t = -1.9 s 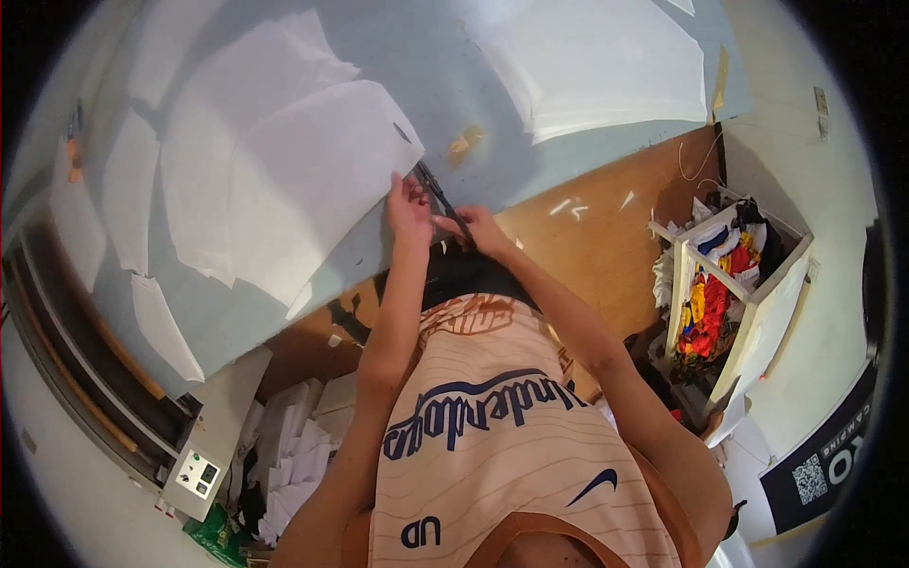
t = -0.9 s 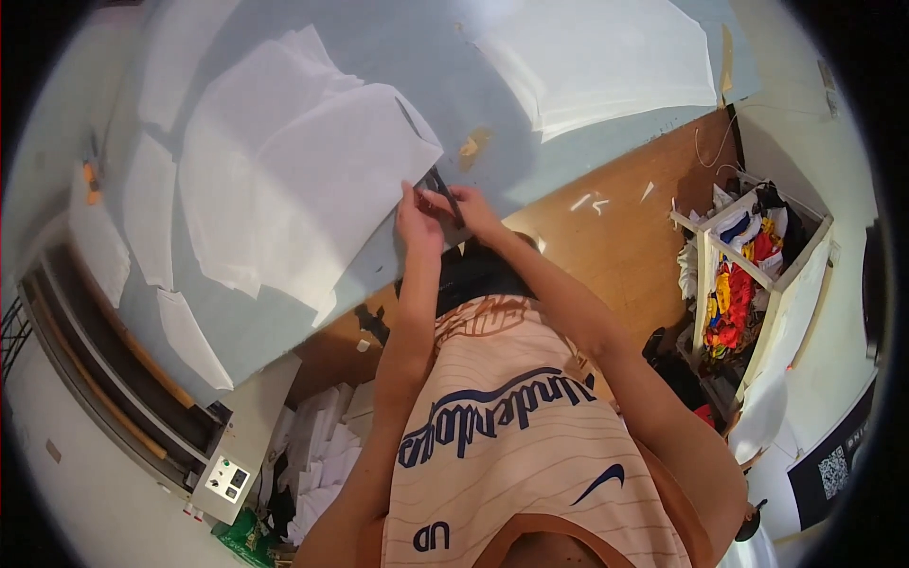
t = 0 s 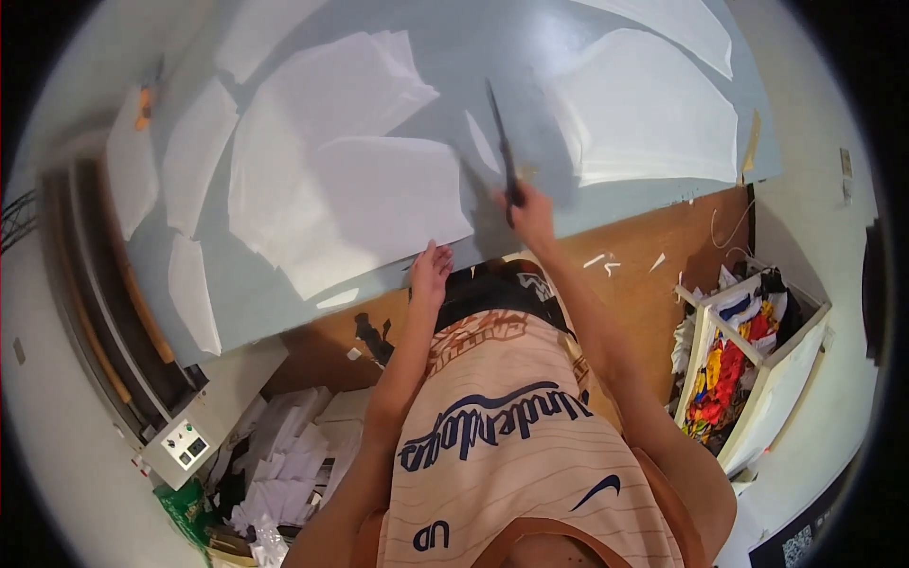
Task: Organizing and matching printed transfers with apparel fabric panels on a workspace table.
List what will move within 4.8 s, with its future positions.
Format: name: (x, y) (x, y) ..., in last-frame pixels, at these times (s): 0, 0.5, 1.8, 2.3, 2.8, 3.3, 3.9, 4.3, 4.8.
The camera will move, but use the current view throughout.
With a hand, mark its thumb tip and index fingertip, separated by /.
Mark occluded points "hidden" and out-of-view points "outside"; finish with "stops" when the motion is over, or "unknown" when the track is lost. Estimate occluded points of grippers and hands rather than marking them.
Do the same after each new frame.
black tailor scissors: (507, 159) (482, 193) (502, 264) (479, 253) (481, 254) (473, 224) (453, 237) stops
brown printed sleeve transfer sheet with white back: (381, 203) (347, 213) (320, 211) (313, 199) (332, 188) (331, 196) (320, 195) (314, 195) (275, 231)
small white paper scrap: (337, 298) (337, 298) (337, 298) (337, 298) (337, 298) (337, 298) (367, 313) hidden hidden
left hand: (431, 241)/(436, 246) (396, 258)/(395, 258) (364, 247)/(371, 247) (318, 257)/(328, 252) (340, 254)/(338, 252) (339, 255)/(338, 253) (350, 333)/(338, 320) (292, 270)/(286, 277) (325, 261)/(301, 242)
right hand: (497, 195)/(510, 198) (496, 230)/(505, 208) (516, 295)/(523, 285) (493, 286)/(499, 284) (498, 283)/(504, 280) (481, 246)/(496, 229) (412, 252)/(405, 220) (414, 196)/(450, 187) (311, 231)/(324, 236)

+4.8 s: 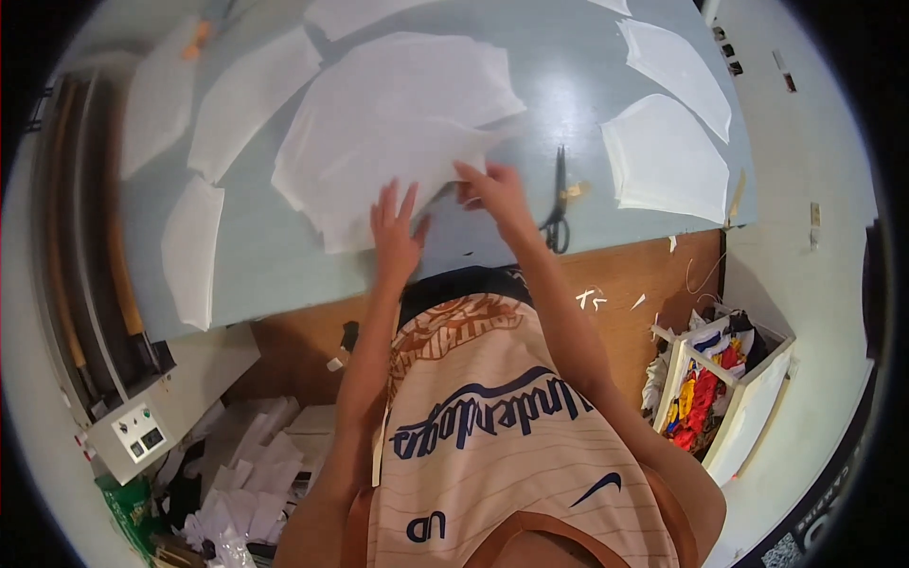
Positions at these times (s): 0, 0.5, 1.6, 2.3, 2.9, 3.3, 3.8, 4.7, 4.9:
brown printed sleeve transfer sheet with white back: (398, 163) (415, 115) (461, 54) (413, 56) (395, 67) (372, 66) (356, 72) (404, 11) (408, 2)
left hand: (427, 214)/(413, 186) (355, 152)/(382, 141) (360, 148)/(399, 114) (343, 162)/(385, 117) (315, 185)/(347, 132) (302, 191)/(331, 133) (284, 197)/(307, 137) (335, 137)/(390, 79) (355, 129)/(417, 72)
right hand: (460, 166)/(460, 180) (515, 131)/(485, 131) (436, 256)/(438, 183) (450, 278)/(463, 218) (451, 282)/(458, 243) (480, 279)/(514, 198) (485, 259)/(516, 192) (483, 251)/(494, 199) (483, 253)/(495, 202)

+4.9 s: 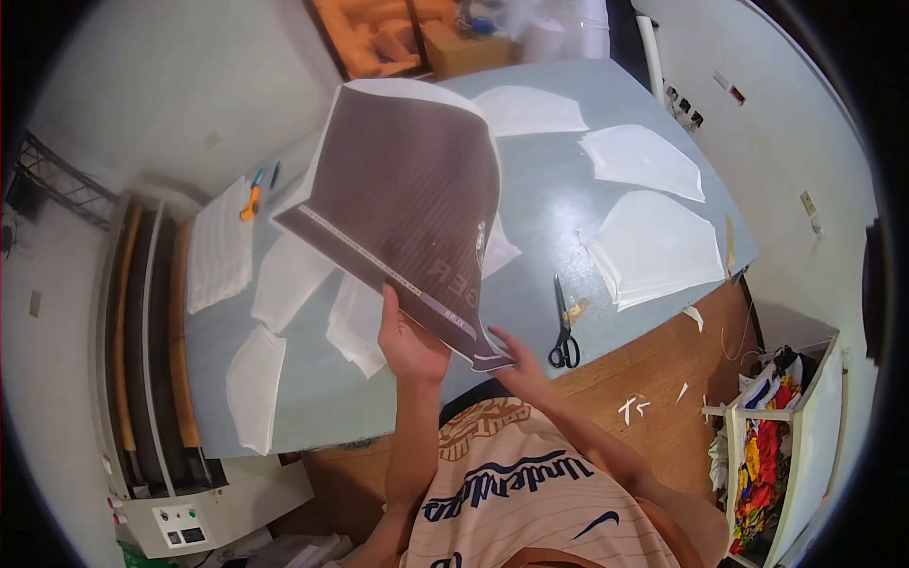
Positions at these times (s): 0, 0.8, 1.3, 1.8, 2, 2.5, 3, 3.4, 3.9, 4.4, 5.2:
brown printed sleeve transfer sheet with white back: (402, 206) (459, 205) (488, 206) (530, 197) (531, 197) (542, 192) (526, 234) (555, 212) (561, 232) (523, 243) (535, 206)
right hand: (487, 368)/(490, 330) (481, 377)/(490, 345) (480, 375)/(489, 348) (501, 374)/(510, 352) (502, 397)/(510, 367) (511, 422)/(522, 382) (541, 406)/(548, 374) (516, 337)/(577, 276) (523, 313)/(549, 309) (369, 367)/(388, 350) (509, 276)/(520, 280)

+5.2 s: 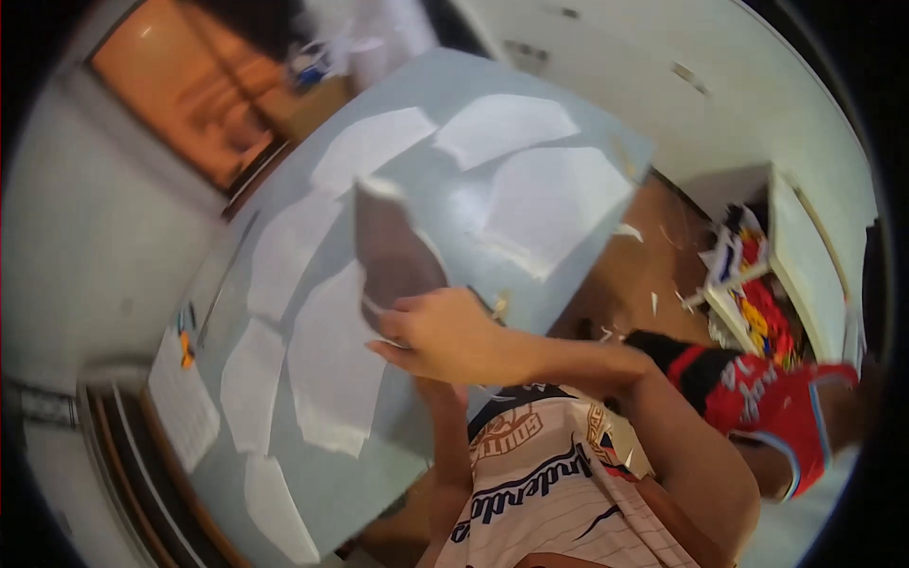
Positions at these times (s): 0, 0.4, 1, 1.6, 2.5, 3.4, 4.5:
brown printed sleeve transfer sheet with white back: (393, 256) (381, 288) (375, 266) (400, 283) (448, 252) (552, 182) (543, 192)
left hand: (411, 354)/(417, 330) (361, 378)/(376, 346) unknown
right hand: (386, 348)/(399, 344) (454, 491)/(467, 481) (470, 463)/(474, 455) (458, 454)/(455, 446) (463, 318)/(481, 332) (592, 122)/(600, 137) (586, 119)/(588, 131)

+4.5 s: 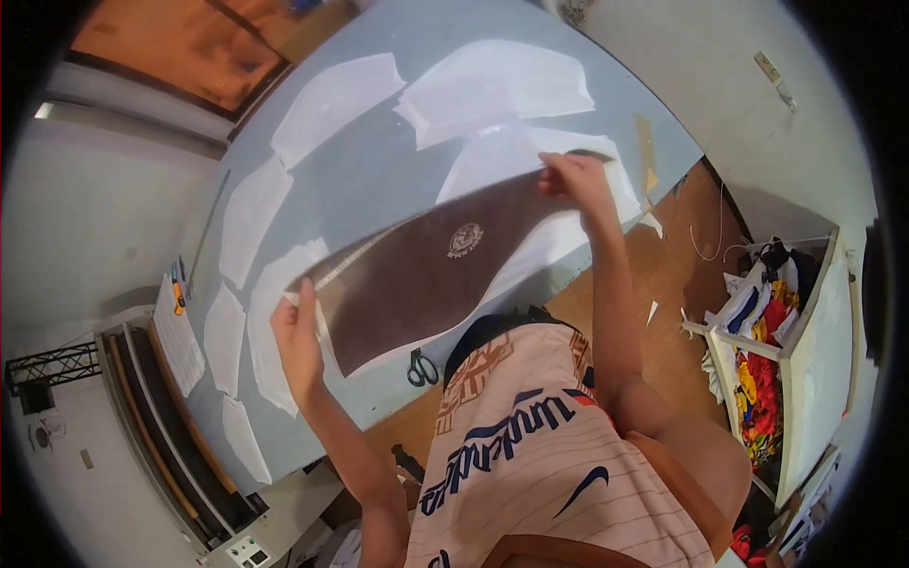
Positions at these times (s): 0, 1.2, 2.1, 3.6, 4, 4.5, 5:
brown printed sleeve transfer sheet with white back: (433, 270) (380, 174) (329, 98) (248, 229) stops
brown printed sleeve transfer sheet with white back: (273, 334) (273, 334) (273, 334) (279, 328) (280, 332) (275, 332) (272, 356)
left hand: (307, 284)/(320, 289) (266, 179)/(275, 183) (279, 153)/(280, 152) (297, 399)/(293, 406) (297, 393)/(296, 400) (287, 397)/(290, 399) (279, 425)/(281, 422)
right hand: (544, 154)/(544, 175) (417, 68)/(424, 79) (362, 88)/(365, 94) (321, 282)/(330, 272) (322, 291)/(329, 276) (311, 325)/(315, 319) (314, 329)/(324, 322)

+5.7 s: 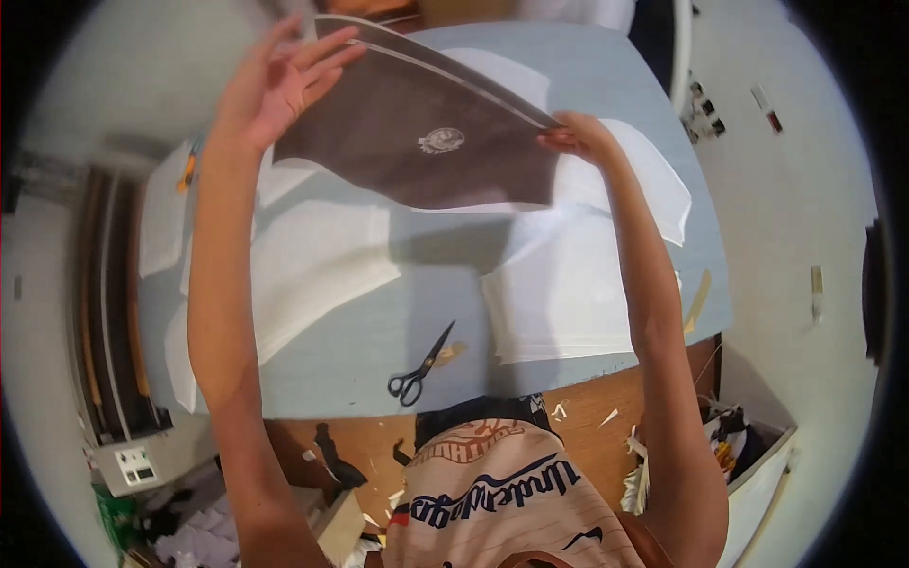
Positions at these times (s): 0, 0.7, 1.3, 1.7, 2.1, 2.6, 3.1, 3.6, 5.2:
brown printed sleeve transfer sheet with white back: (419, 131) (579, 113) (596, 119) (625, 136) (609, 182) (590, 169) (448, 89) stops
white-backed sleeve transfer sheet: (313, 263) (313, 263) (313, 263) (313, 263) (313, 263) (313, 263) (313, 263) (313, 263) (418, 217)
left hand: (293, 20)/(329, 29) (567, 2)/(572, 28) (583, 8)/(580, 20) (569, 98)/(568, 100) (547, 180)/(546, 174) (539, 194)/(523, 178) (359, 348)/(345, 342) (265, 350)/(258, 351) (332, 273)/(331, 274)
right hand: (553, 114)/(546, 126) (703, 119)/(693, 129) (713, 113)/(705, 121) (707, 160)/(704, 158) (673, 224)/(675, 222) (656, 227)/(666, 223) (448, 290)/(450, 283) (407, 264)/(418, 258) (502, 196)/(506, 195)

